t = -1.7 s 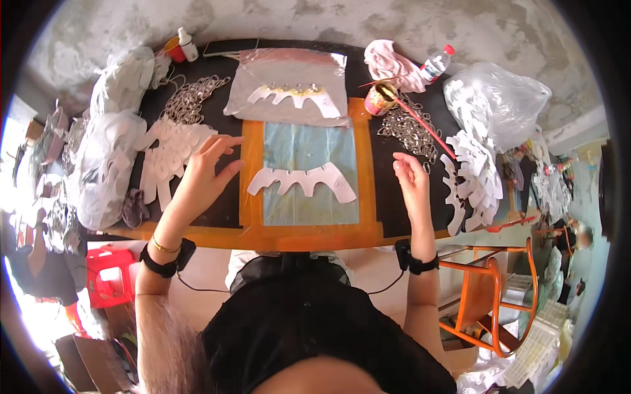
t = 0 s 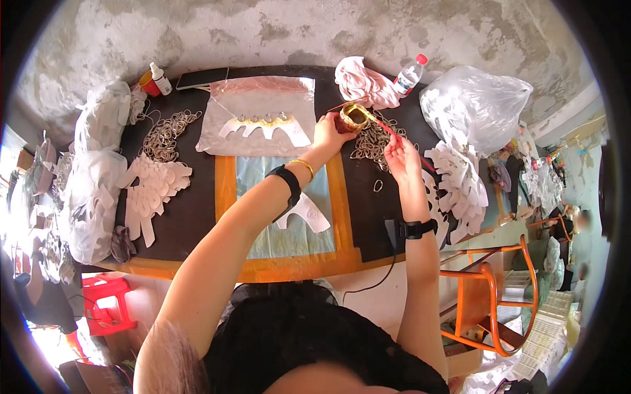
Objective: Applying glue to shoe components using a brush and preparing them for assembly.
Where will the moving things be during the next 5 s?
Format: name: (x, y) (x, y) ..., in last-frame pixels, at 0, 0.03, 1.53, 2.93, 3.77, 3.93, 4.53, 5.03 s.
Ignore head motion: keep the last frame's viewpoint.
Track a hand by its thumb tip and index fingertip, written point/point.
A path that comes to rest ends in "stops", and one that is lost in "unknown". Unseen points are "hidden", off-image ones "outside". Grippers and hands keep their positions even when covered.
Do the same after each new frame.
red-handled glue brush: (396, 136) (395, 137) (383, 136) (394, 137) (392, 144) (392, 141) (388, 144) (390, 148)
right hand: (404, 135)/(398, 135) (402, 138)/(398, 136) (392, 151)/(391, 144) (385, 129)/(382, 126) (387, 137)/(386, 131) (380, 133)/(382, 128) (378, 139)/(376, 132) (376, 137)/(376, 130)

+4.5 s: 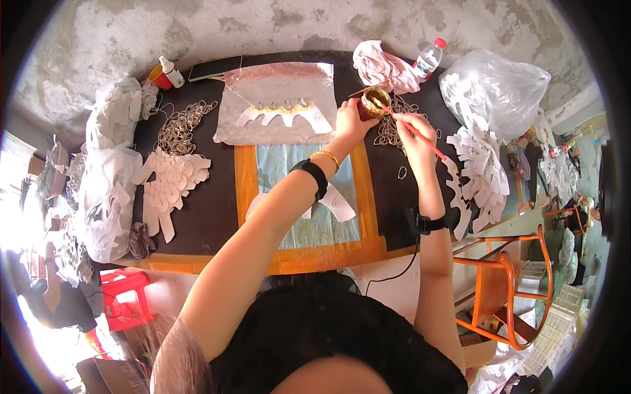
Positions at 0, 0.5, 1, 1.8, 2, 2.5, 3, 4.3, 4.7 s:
red-handled glue brush: (412, 129) (414, 133) (405, 133) (422, 129) (408, 117) (439, 86) (502, 61) (322, 217) (321, 216)
left hand: (377, 121)/(358, 101) (377, 121)/(359, 99) (377, 121)/(360, 100) (376, 122)/(359, 101) (376, 122)/(359, 99) (364, 128)/(353, 98) (259, 186)/(260, 165) (273, 231)/(266, 211) (271, 231)/(265, 211)
right hand: (400, 123)/(398, 116) (398, 121)/(397, 115) (396, 126)/(398, 118) (426, 125)/(423, 123) (421, 129)/(416, 128) (449, 107)/(446, 104) (495, 86)/(489, 76) (323, 218)/(323, 212) (323, 217)/(320, 211)

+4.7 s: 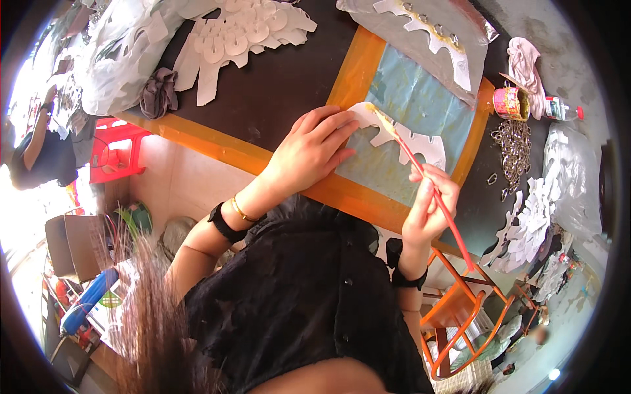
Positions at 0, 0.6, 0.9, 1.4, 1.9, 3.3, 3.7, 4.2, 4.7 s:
red-handled glue brush: (424, 177) (423, 175) (422, 177) (424, 173) (425, 174) (405, 199) (410, 194) stops
right hand: (425, 180)/(428, 172) (422, 173)/(423, 166) (419, 170)/(420, 164) (422, 169)/(421, 162) (423, 167)/(422, 162) (399, 192)/(403, 186) (406, 195)/(408, 190) (410, 192)/(412, 184) (408, 192)/(411, 185)

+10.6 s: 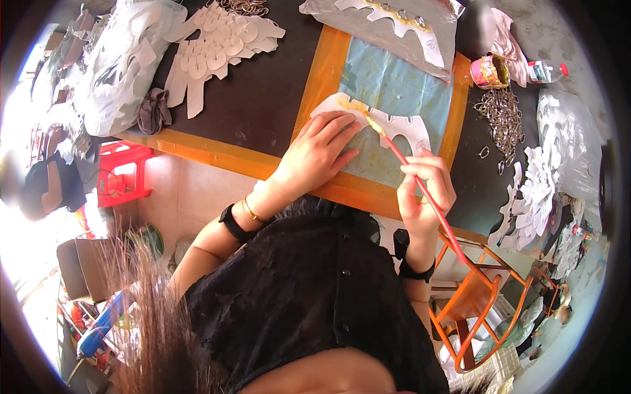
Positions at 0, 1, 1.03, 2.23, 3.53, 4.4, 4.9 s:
red-handled glue brush: (417, 180) (417, 182) (418, 182) (419, 186) (529, 108) (525, 116) (505, 103)
right hand: (407, 173)/(408, 166) (408, 178)/(409, 171) (410, 179)/(411, 172) (416, 184)/(413, 179) (525, 98)/(520, 92) (523, 108)/(519, 102) (511, 123)/(507, 117)

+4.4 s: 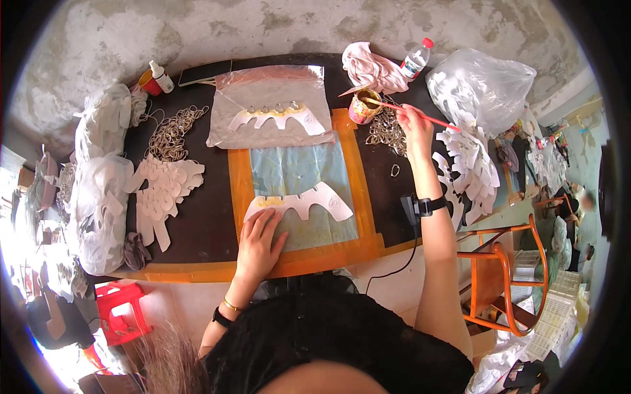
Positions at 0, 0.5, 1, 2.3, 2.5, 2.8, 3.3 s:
red-handled glue brush: (414, 113) (396, 117) (396, 119) (396, 114) (395, 113) (404, 107) (405, 105)
right hand: (408, 108)/(403, 107) (410, 128)/(404, 126) (410, 131)/(405, 128) (412, 137)/(406, 130) (411, 136)/(405, 129) (418, 131)/(410, 122) (421, 132)/(418, 122)

